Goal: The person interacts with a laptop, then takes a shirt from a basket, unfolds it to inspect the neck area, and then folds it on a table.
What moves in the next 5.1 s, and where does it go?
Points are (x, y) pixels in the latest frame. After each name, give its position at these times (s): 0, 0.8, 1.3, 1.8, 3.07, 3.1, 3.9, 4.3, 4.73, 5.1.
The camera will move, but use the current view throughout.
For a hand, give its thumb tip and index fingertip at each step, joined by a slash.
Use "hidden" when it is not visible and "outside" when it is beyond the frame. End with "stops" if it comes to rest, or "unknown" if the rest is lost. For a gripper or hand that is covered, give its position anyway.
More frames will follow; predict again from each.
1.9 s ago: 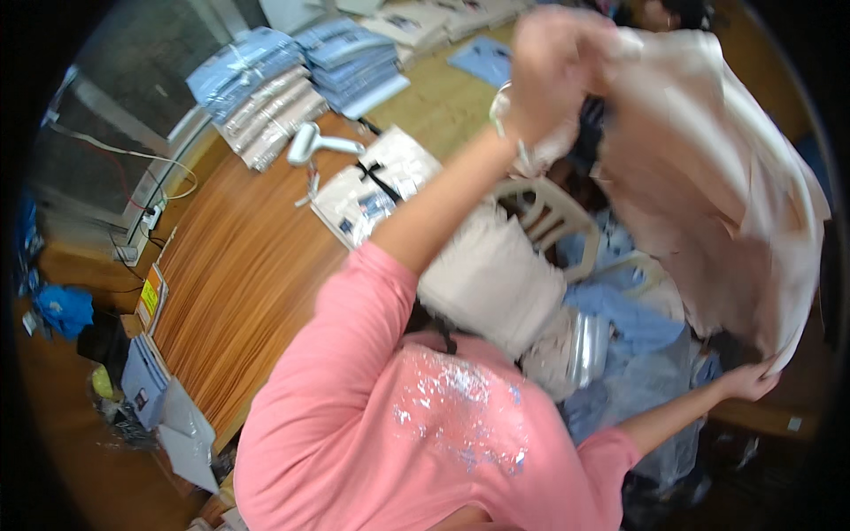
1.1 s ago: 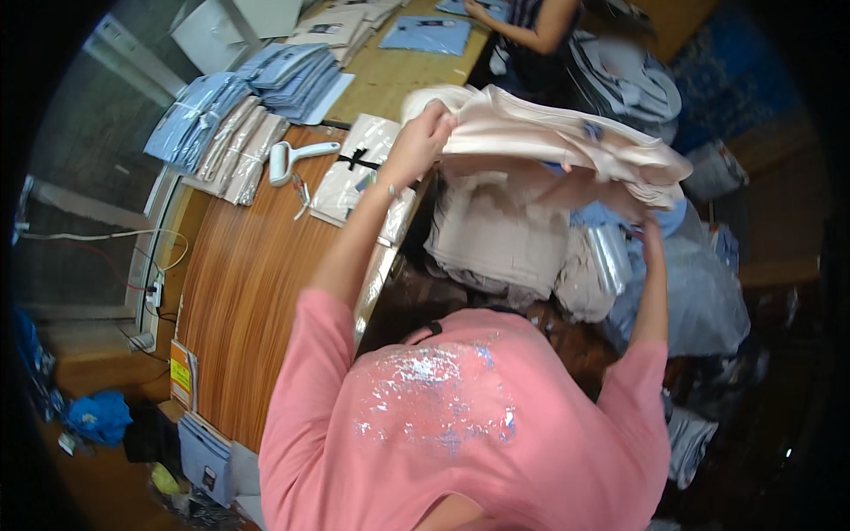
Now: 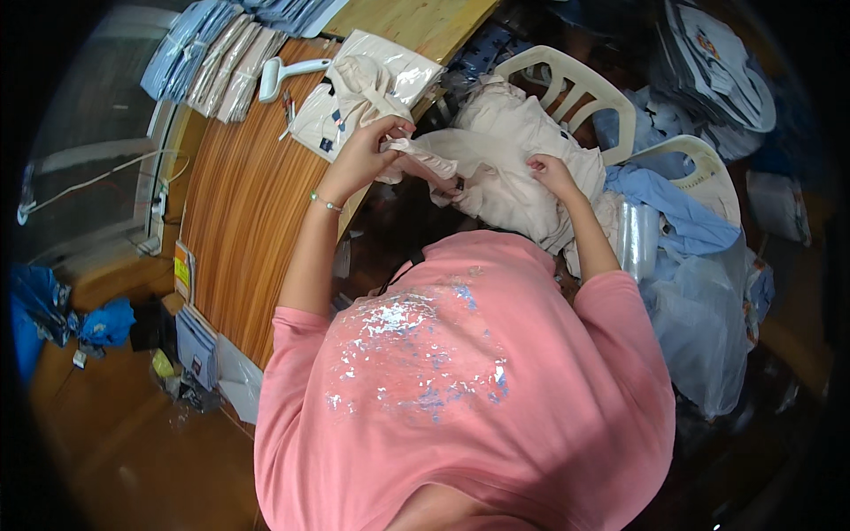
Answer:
cream polo shirt: (445, 159) (293, 240) (200, 330) (164, 262) (223, 255) (225, 258) (238, 254) (239, 254) (253, 270) (256, 267)
left hand: (400, 152)/(412, 130) (200, 320)/(196, 316) (164, 365)/(163, 364) (79, 271)/(77, 265) (266, 329)/(255, 334) (268, 332)/(257, 337) (259, 346)/(262, 340) (270, 347)/(272, 339) (278, 362)/(275, 359) (259, 314)/(242, 307)
right hand: (532, 176)/(531, 164) (421, 37)/(427, 35) (204, 194)/(204, 177) unknown

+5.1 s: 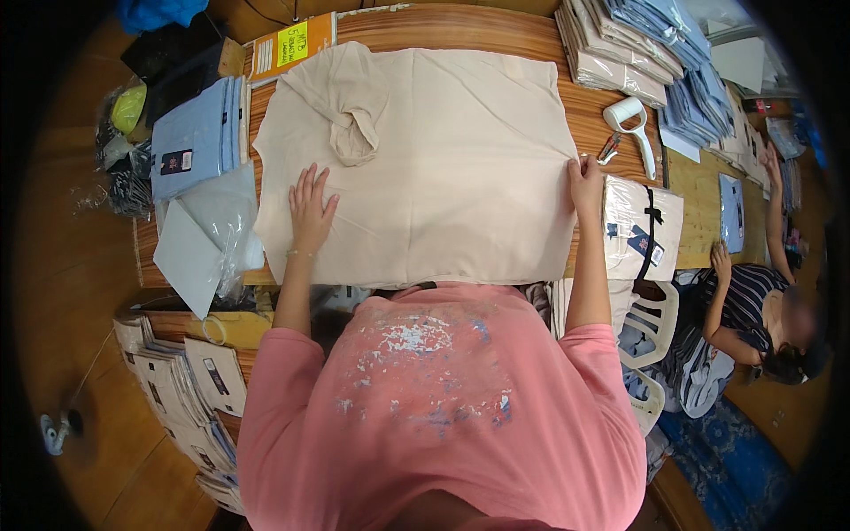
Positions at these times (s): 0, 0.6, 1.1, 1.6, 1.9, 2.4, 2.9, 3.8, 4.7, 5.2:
cream polo shirt: (414, 173) (420, 156) (413, 152) (413, 161) (415, 164) (389, 181) stops
thin cardboard folding sheet: (187, 255) (187, 255) (187, 255) (187, 255) (187, 255) (191, 257) (247, 210) (332, 179) stops
left hand: (333, 198)/(324, 171) (305, 37)/(291, 19) (284, 104)/(257, 96) (320, 137)/(309, 113) (319, 195)/(309, 168) (235, 249)/(218, 246) (207, 241)/(225, 233) (341, 227)/(320, 195) (346, 224)/(326, 200) (345, 227)/(327, 202)
right hand: (568, 163)/(574, 164) (564, 113)/(572, 105) (533, 97)/(544, 83) (534, 129)/(560, 103) (556, 198)/(576, 173) (522, 178)/(539, 147) (384, 156)/(387, 103) (398, 166)/(401, 156) (392, 174)/(393, 150) (394, 174)/(395, 148)

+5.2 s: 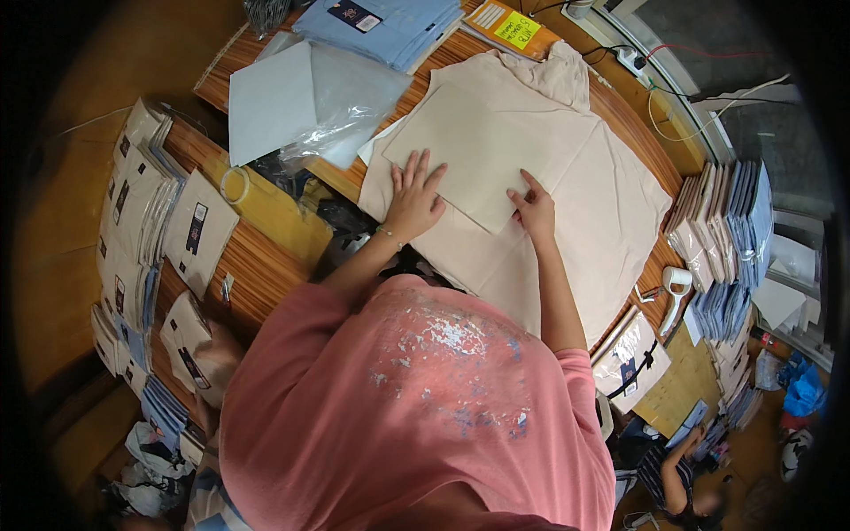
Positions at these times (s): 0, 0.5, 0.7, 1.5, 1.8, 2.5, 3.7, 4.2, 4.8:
cream polo shirt: (531, 206) (531, 206) (531, 206) (526, 206) (525, 205) (549, 187) (523, 194) (512, 194) (521, 207)
left hand: (437, 197)/(443, 165) (436, 191)/(440, 163) (435, 244)/(432, 246) (391, 223)/(402, 231) (373, 209)/(381, 203) (516, 176)/(514, 168) (412, 128)/(417, 132) (419, 166)/(416, 139) (416, 178)/(431, 183)
right hand: (510, 192)/(522, 174) (510, 194)/(525, 173) (512, 261)/(513, 241) (566, 363)/(562, 367) (590, 360)/(594, 359) (631, 290)/(634, 281) (398, 211)/(398, 198) (599, 123)/(598, 115) (566, 306)/(561, 295)

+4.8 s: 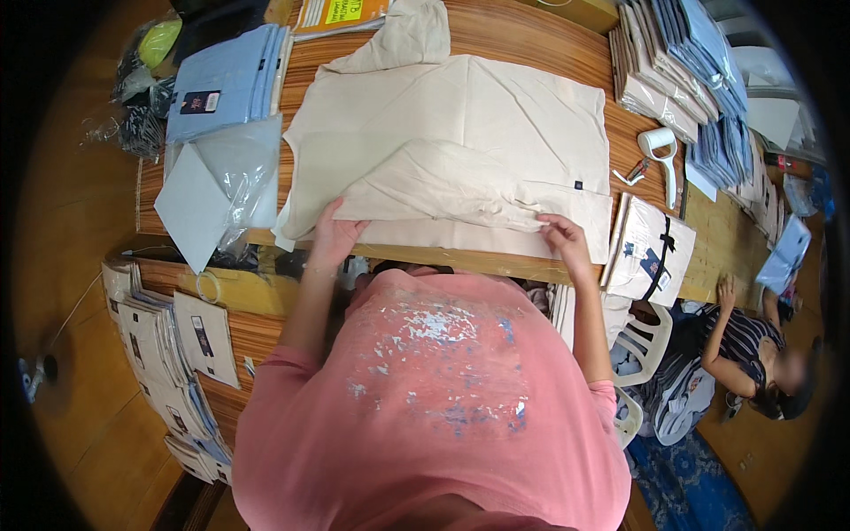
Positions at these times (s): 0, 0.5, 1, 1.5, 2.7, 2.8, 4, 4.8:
cream polo shirt: (452, 159) (451, 162) (457, 165) (463, 191) (418, 185) (417, 188) (455, 190) (438, 190)
left hand: (337, 195)/(356, 190) (284, 161)/(261, 148) (304, 74)/(305, 72) (407, 210)/(409, 195) (307, 153)/(323, 150) (330, 153)/(346, 155) (505, 195)/(503, 161) (519, 198)/(511, 178)
right hand: (548, 231)/(537, 223) (585, 149)/(580, 143) (622, 144)/(625, 136) (619, 232)/(612, 224) (331, 243)/(322, 228) (336, 263)/(327, 247) (598, 204)/(609, 197) (562, 207)/(558, 194)

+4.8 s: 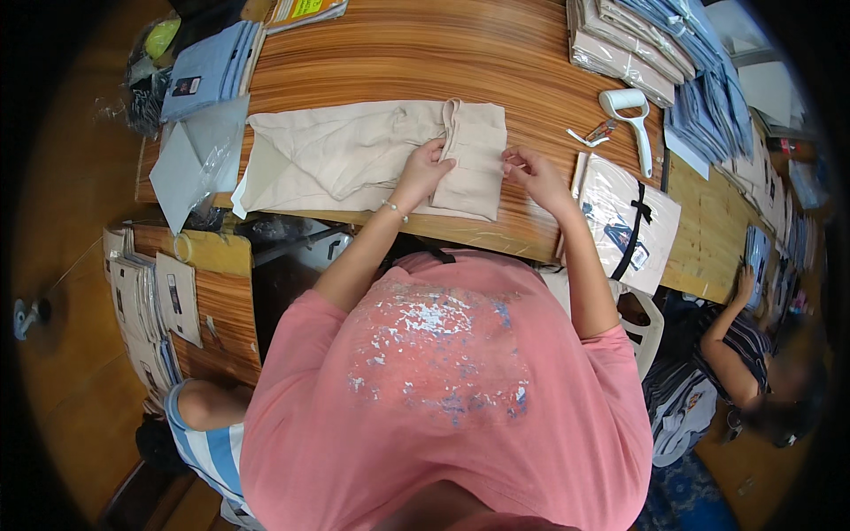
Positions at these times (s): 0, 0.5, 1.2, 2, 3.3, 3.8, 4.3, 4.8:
small red thread snips: (602, 130) (602, 130) (602, 130) (599, 134) (480, 161) (502, 149) (489, 158) (488, 159)
left hand: (456, 160)/(453, 143) (497, 210)/(484, 171) (467, 152)/(465, 150) (464, 147)/(462, 143) (469, 167)/(469, 138) (468, 161)/(467, 143) (464, 150)/(464, 146) (464, 153)/(462, 151)
right hand: (502, 167)/(501, 155) (499, 157)/(494, 148) (483, 160)/(478, 150) (599, 127)/(609, 124) (485, 173)/(484, 162) (502, 158)/(503, 148) (483, 169)/(494, 155) (485, 168)/(494, 155)

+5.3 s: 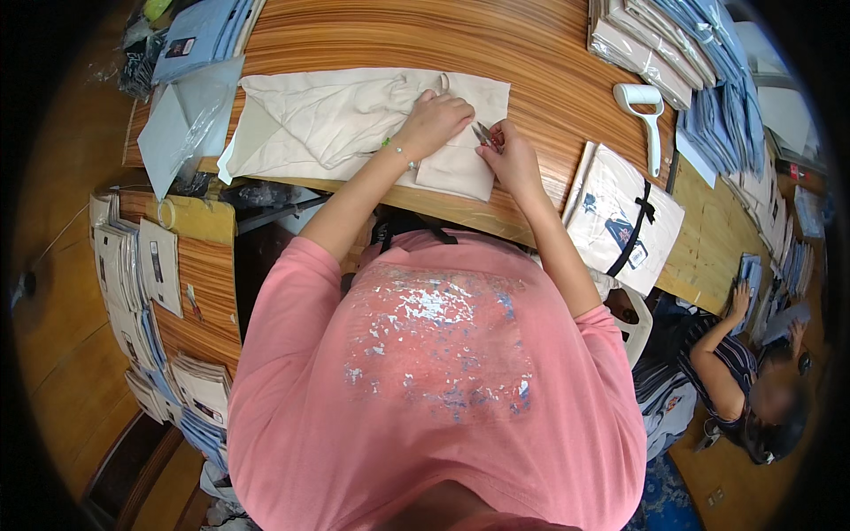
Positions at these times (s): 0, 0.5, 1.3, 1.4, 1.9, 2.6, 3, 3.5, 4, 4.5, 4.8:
cream polo shirt: (367, 126) (367, 126) (367, 126) (367, 126) (367, 126) (357, 136) (433, 123) (441, 117) (438, 115) stops
small red thread snips: (486, 135) (488, 138) (572, 119) (580, 113) (583, 115) (586, 102) stops
left hand: (468, 122)/(467, 121) (471, 122)/(467, 118) (443, 182)/(449, 175) (460, 156)/(468, 150) (478, 153)/(490, 136) (428, 192)/(445, 183) (352, 87)/(363, 88) (364, 82)/(367, 75) (365, 80)/(366, 71) (359, 77)/(360, 71) (356, 74)/(354, 75)
right hand: (480, 150)/(493, 136) (481, 149)/(493, 136) (560, 118)/(567, 117) (567, 113)/(577, 109) (567, 114)/(589, 99) (502, 138)/(486, 137) (453, 68)/(463, 55) (478, 68)/(486, 67) (469, 55)/(471, 60) (467, 45)/(461, 46) (465, 42)/(458, 42)

